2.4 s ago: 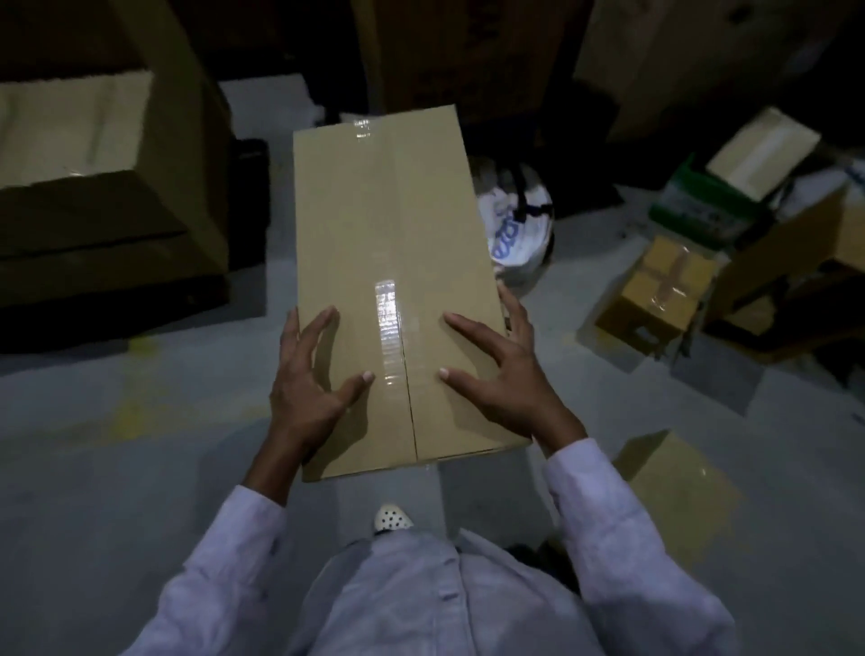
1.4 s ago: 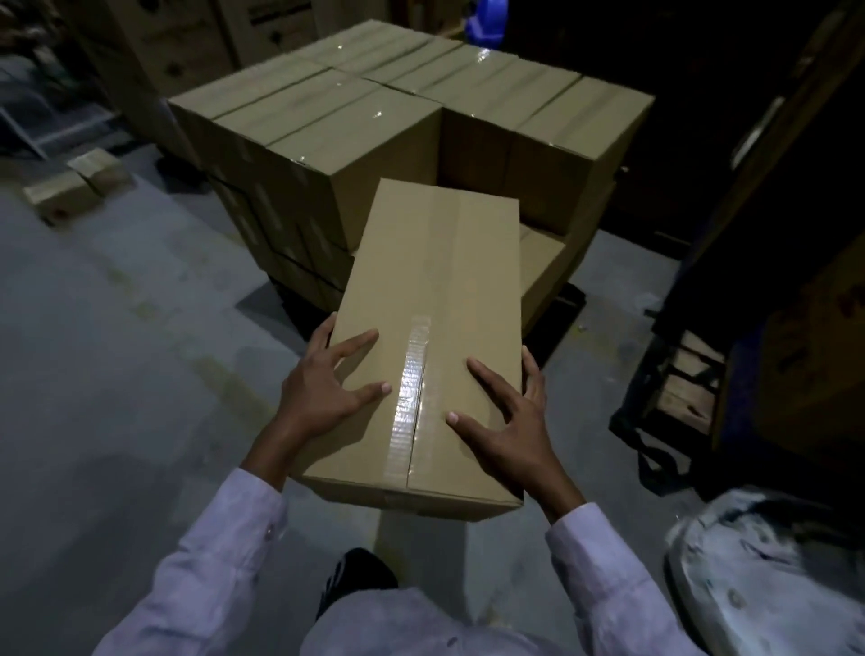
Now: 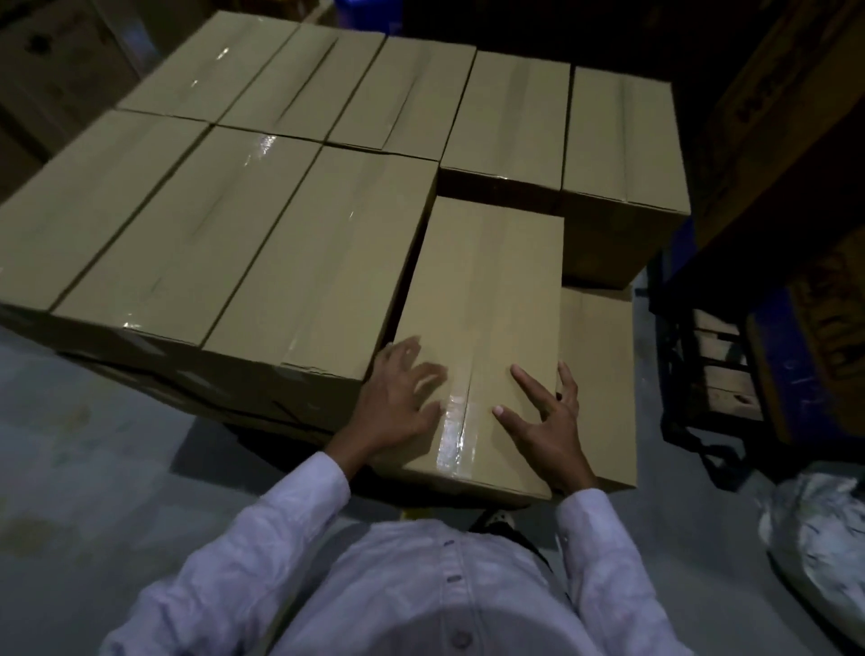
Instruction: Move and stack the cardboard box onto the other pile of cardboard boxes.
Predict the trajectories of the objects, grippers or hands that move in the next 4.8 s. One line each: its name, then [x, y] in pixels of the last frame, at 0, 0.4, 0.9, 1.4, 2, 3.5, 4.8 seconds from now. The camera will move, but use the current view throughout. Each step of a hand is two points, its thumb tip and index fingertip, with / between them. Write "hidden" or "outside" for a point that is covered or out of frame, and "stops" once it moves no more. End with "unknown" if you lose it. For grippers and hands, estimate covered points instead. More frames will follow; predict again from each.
long taped cardboard box: [480, 338] [465, 331] [459, 327] [458, 308] [464, 294] [467, 286] [461, 294]
left hand: [444, 397]/[444, 364] [393, 483]/[397, 401] [371, 448]/[364, 367] [366, 421]/[362, 364] [367, 396]/[357, 361] [373, 380]/[362, 360] [527, 444]/[525, 433]
right hand: [494, 404]/[514, 363] [471, 451]/[509, 393] [468, 480]/[504, 400] [473, 450]/[507, 374] [475, 428]/[508, 356] [476, 413]/[510, 344] [590, 505]/[632, 473]

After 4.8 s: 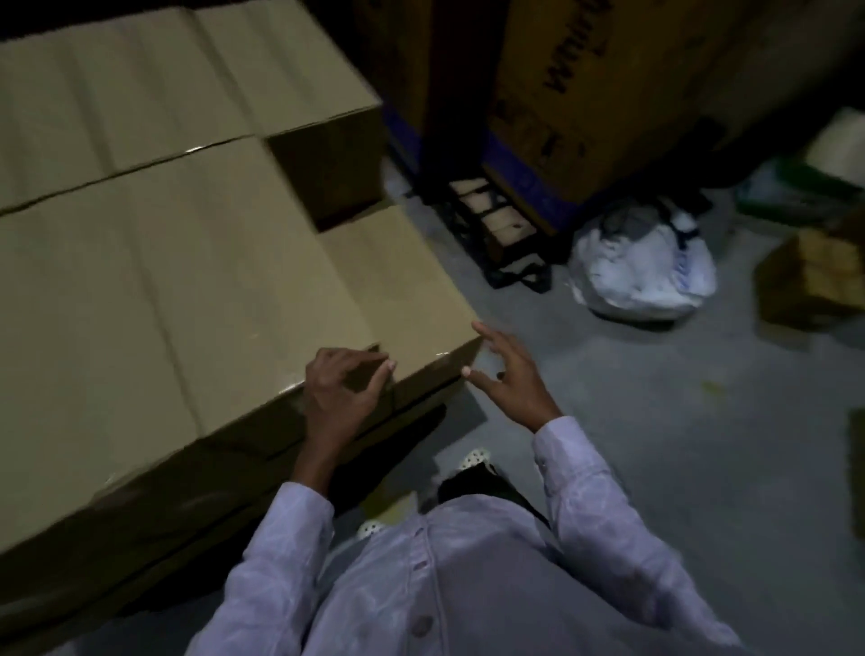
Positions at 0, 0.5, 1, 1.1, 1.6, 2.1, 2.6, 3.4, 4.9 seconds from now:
left hand: [389, 358]/[383, 352] [680, 379]/[677, 372] outside outside outside outside outside outside outside
right hand: [464, 364]/[473, 320] [727, 428]/[749, 413] outside outside outside outside outside outside outside

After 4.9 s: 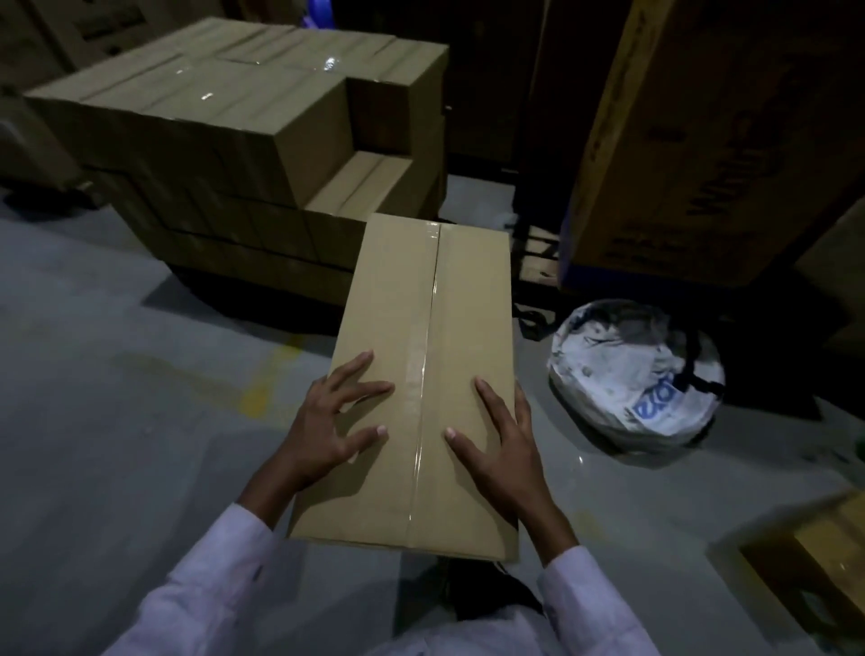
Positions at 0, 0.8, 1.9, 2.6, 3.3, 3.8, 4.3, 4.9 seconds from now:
long taped cardboard box: [426, 379] [342, 204] [346, 158] [342, 147] [353, 133] stops
left hand: [386, 421]/[389, 376] [311, 201]/[314, 182] [280, 157]/[281, 152] [267, 163]/[266, 145] [276, 150]/[270, 142] stops
right hand: [450, 427]/[481, 372] [346, 197]/[364, 174] [333, 143]/[350, 128] [330, 136]/[349, 124] [339, 125]/[357, 114] [340, 122]/[359, 112] [339, 119]/[357, 115] [340, 169]/[347, 137]

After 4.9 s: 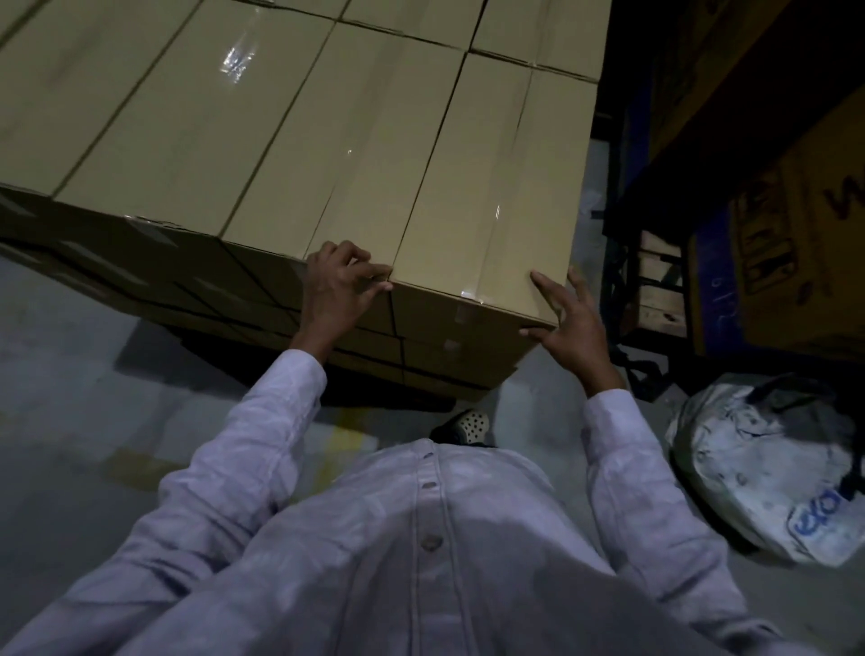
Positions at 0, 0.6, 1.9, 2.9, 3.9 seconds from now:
long taped cardboard box: [503, 185] [504, 184] [505, 225] [505, 225] hidden
left hand: [386, 283]/[381, 266] [387, 279]/[386, 265] [315, 344]/[308, 322] outside outside
right hand: [523, 332]/[539, 268] [526, 330]/[538, 266] [381, 338]/[363, 317] [42, 400]/[30, 382] outside

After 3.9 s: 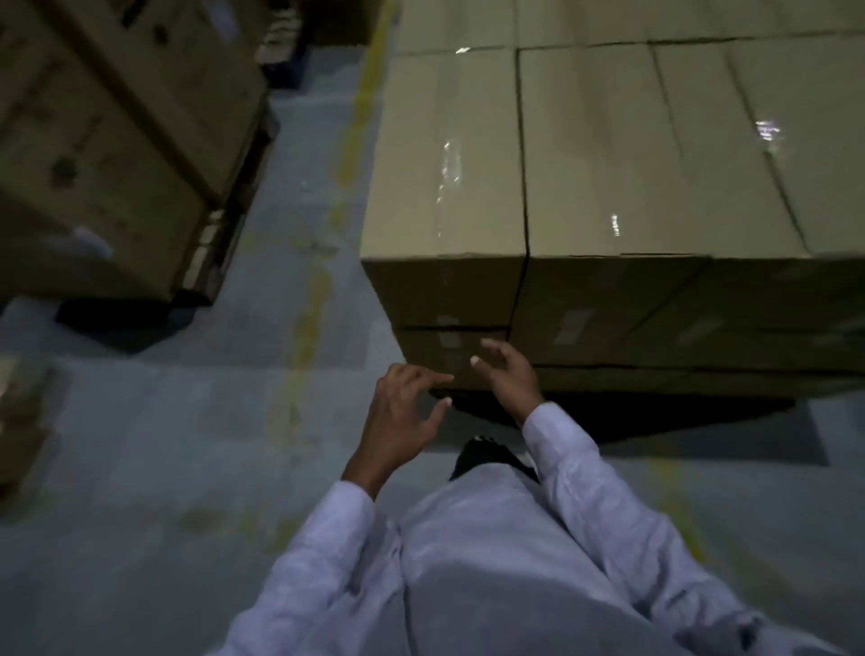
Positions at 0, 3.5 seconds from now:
left hand: [448, 392]/[449, 372] [382, 281]/[416, 265]
right hand: [468, 357]/[475, 342] [453, 343]/[448, 343]

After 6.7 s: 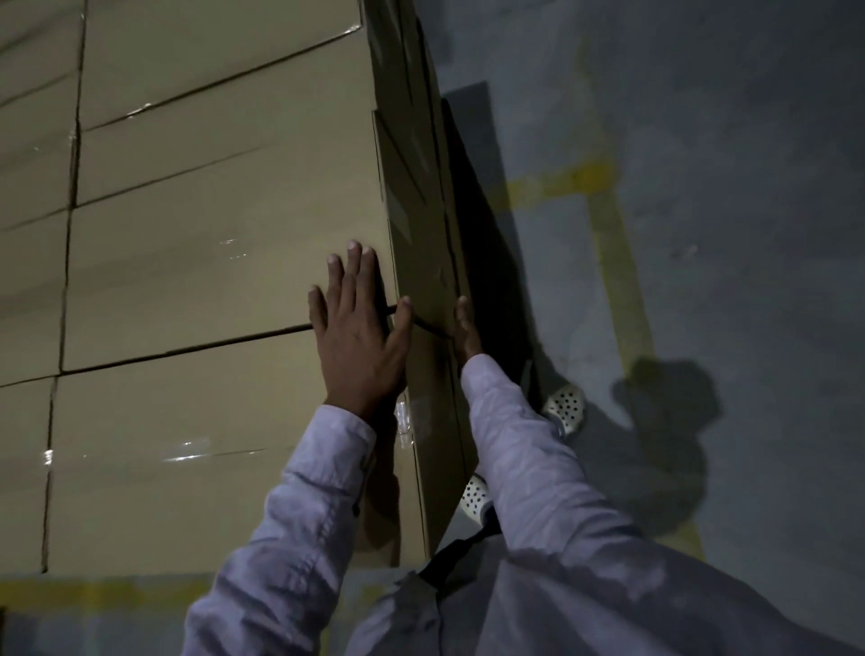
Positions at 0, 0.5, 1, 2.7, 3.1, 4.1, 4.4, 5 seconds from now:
left hand: [401, 291]/[362, 244] [398, 143]/[360, 109] [371, 110]/[325, 97] outside outside [458, 87]/[441, 106] [446, 103]/[432, 121] [430, 98]/[422, 107]

